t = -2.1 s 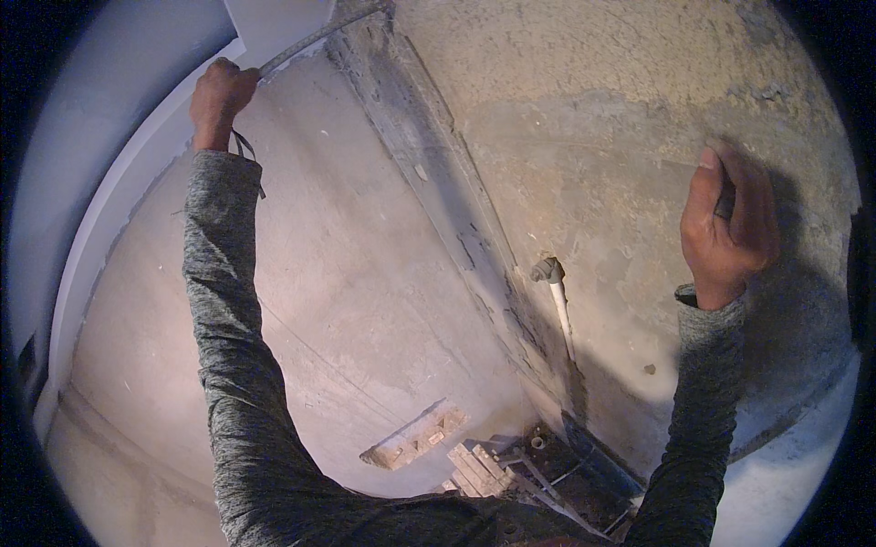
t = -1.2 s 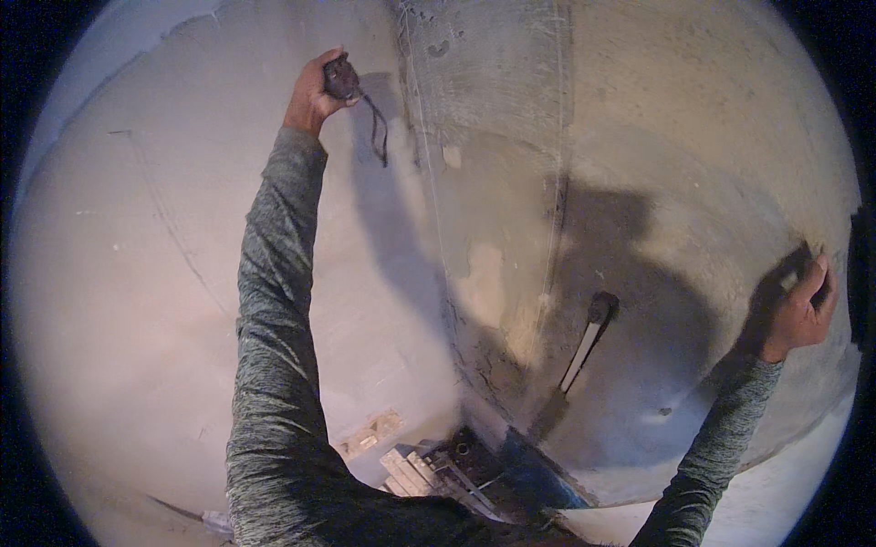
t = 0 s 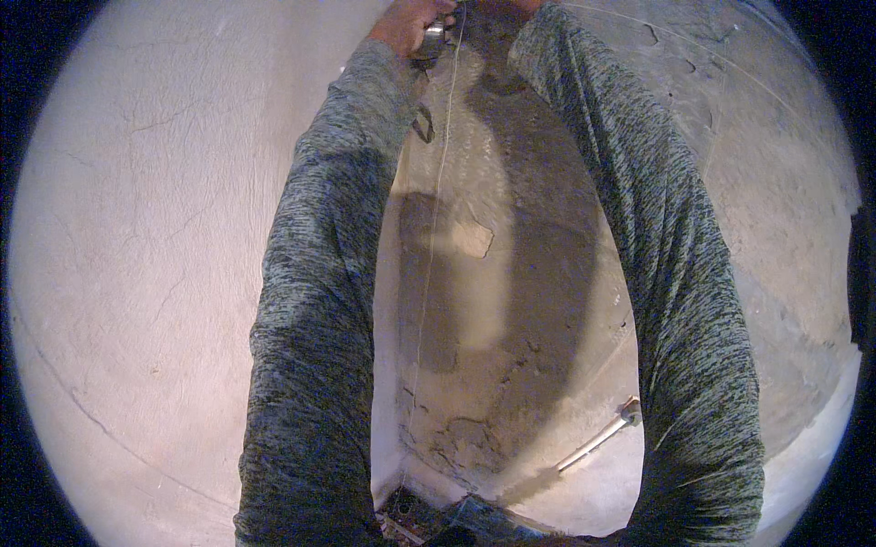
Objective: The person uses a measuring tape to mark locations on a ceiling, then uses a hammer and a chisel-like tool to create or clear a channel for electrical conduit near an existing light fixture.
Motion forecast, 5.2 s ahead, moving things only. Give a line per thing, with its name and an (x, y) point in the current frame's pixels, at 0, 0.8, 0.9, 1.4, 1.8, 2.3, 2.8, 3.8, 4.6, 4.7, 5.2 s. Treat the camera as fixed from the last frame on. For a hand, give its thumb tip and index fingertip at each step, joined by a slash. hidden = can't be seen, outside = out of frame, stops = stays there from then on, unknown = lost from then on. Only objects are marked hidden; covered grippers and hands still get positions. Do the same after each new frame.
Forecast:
tape measure with black wrist strap: (430, 41) (429, 47) (430, 46) (433, 58) (428, 176) (427, 205) (316, 180) outside hidden hidden hidden
left hand: (452, 28)/(450, 24) (438, 16)/(432, 20) (434, 15)/(429, 19) (448, 31)/(452, 35) (451, 157)/(444, 138) (445, 223)/(447, 171) (350, 165)/(307, 180) outside outside outside outside
right hand: outside outside outside (472, 8)/(482, 4) (450, 183)/(454, 176) (443, 203)/(445, 211) (665, 135)/(650, 146) (605, 35)/(587, 48) (649, 33)/(618, 47) (655, 37)/(624, 51) (624, 26)/(603, 43)

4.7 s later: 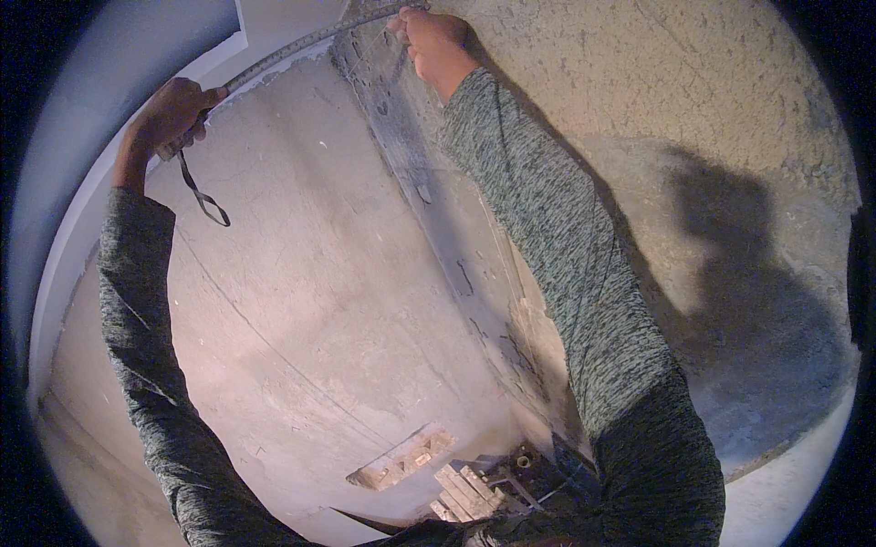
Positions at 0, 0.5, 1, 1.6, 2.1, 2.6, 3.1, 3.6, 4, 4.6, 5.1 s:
tape measure with black wrist strap: (178, 134) (179, 135) (180, 130) (187, 131) (225, 169) (324, 163) (344, 130) (304, 141) (302, 140) (301, 150) (314, 147)
left hand: (225, 83)/(192, 126) (225, 89)/(193, 127) (228, 85)/(194, 122) (233, 85)/(204, 118) (263, 125)/(241, 149) (326, 129)/(335, 145) (333, 107)/(345, 112) (289, 111)/(311, 113) (283, 110)/(305, 114) (282, 119)/(303, 126) (298, 118)/(319, 122)
right hand: (409, 12)/(414, 36) (405, 15)/(416, 33) (410, 10)/(412, 33) (422, 13)/(431, 36) (382, 48)/(383, 43) (351, 78)/(357, 83) (352, 70)/(361, 60) (335, 50)/(345, 40) (350, 50)/(359, 41) (356, 48)/(365, 43) (362, 50)/(371, 47)

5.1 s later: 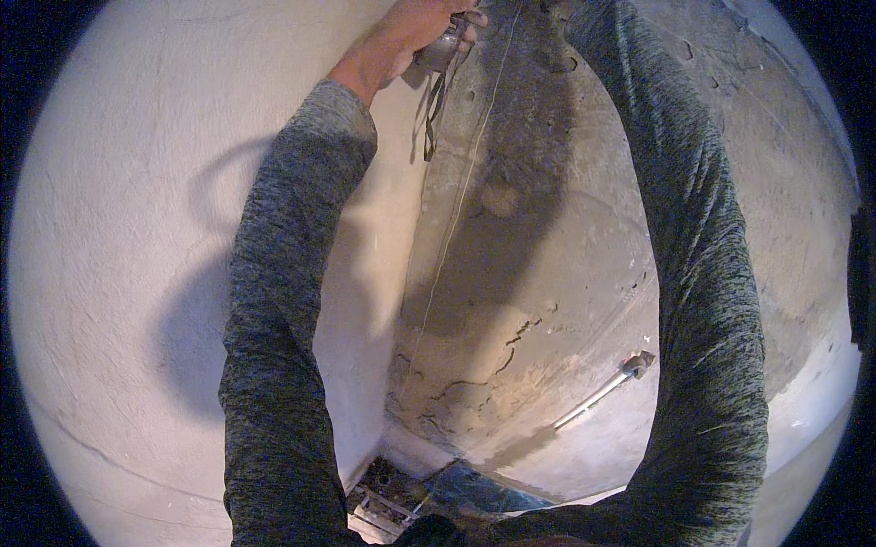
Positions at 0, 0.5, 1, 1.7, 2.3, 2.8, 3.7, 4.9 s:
tape measure with black wrist strap: (439, 45) (437, 68) (471, 115) hidden hidden hidden (718, 173) hidden
left hand: outside/(477, 25) (470, 30)/(474, 53) (513, 83)/(468, 101) unknown
right hand: (542, 2)/(546, 7) (526, 9)/(528, 14) (639, 89)/(627, 91) (695, 95)/(682, 89) (680, 79)/(671, 77) (677, 78)/(668, 78) (706, 153)/(692, 155) (670, 78)/(669, 79)

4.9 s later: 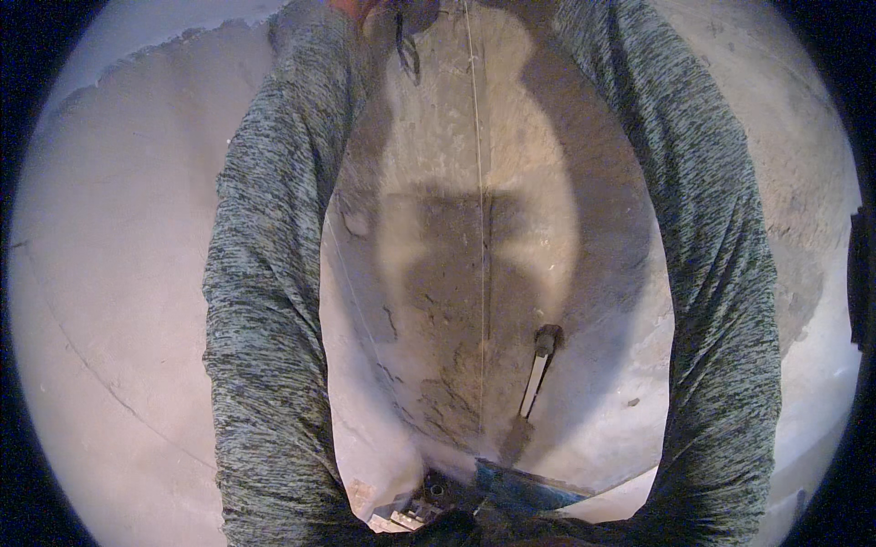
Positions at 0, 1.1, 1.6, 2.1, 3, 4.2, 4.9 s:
tape measure with black wrist strap: hidden hidden hidden hidden (605, 525) outside hidden
left hand: outside outside outside outside (598, 517)/(613, 501) (739, 422)/(744, 411) (821, 362)/(827, 355)
right hand: outside (430, 7)/(443, 1) (433, 1)/outside outside/(344, 11) (592, 533)/(606, 515) outside unknown

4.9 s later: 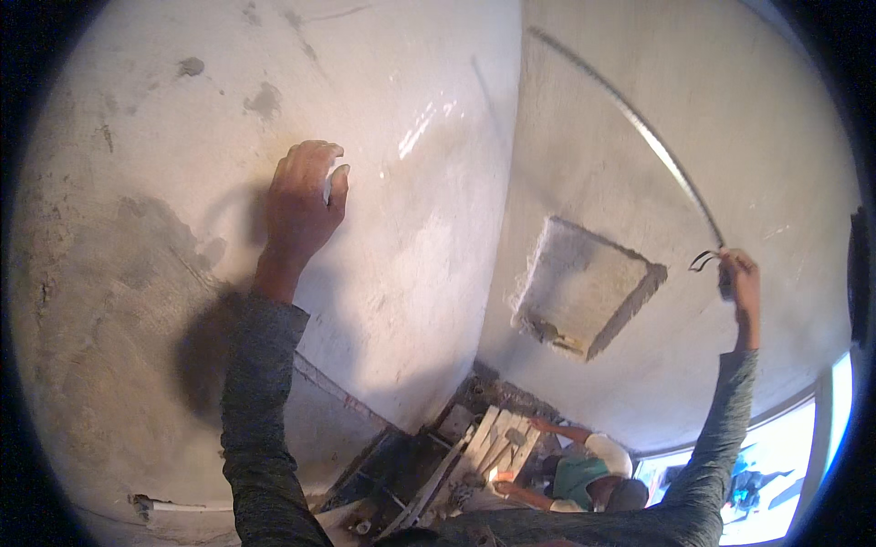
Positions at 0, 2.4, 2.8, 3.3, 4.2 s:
tape measure with black wrist strap: (727, 278) (711, 254) (712, 247) (725, 122) (721, 67)
left hand: (338, 171)/(336, 155) (333, 168)/(330, 158) (337, 238)/(332, 225) (341, 249)/(337, 242) (342, 247)/(337, 238)
right hand: (724, 250)/(724, 266) (708, 225)/(700, 231) (710, 211)/(707, 225) (713, 96)/(716, 96) (702, 40)/(709, 46)

